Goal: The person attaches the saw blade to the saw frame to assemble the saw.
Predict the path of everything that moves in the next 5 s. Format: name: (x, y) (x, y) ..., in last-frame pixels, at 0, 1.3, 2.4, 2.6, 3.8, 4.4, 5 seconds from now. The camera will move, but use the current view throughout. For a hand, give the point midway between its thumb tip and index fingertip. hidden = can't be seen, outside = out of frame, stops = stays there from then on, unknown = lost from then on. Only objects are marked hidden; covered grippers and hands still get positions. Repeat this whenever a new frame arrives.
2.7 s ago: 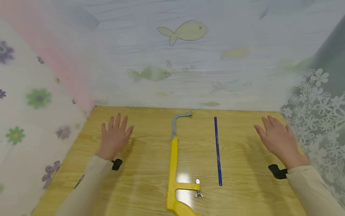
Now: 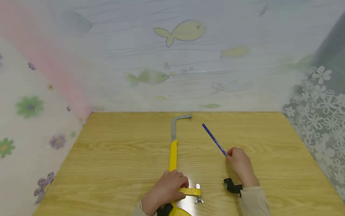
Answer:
blue saw blade: (225, 154) (219, 149) (205, 149) (203, 150) (196, 151) stops
right hand: (226, 155) (217, 151) (204, 148) (202, 149) (195, 151) stops

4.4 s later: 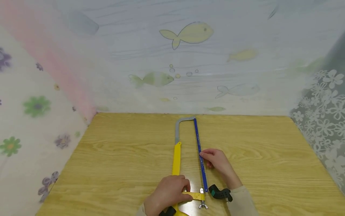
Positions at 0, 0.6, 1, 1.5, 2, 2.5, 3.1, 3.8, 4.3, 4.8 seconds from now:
right hand: (199, 154) (199, 154) (195, 163) (193, 176) (195, 181) (195, 182) (195, 185) (196, 186) (201, 177) (203, 188)

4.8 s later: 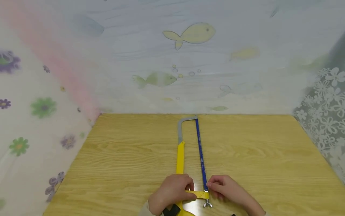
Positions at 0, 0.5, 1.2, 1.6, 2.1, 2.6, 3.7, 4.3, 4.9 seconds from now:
right hand: (207, 187) (210, 207) (208, 205) stops

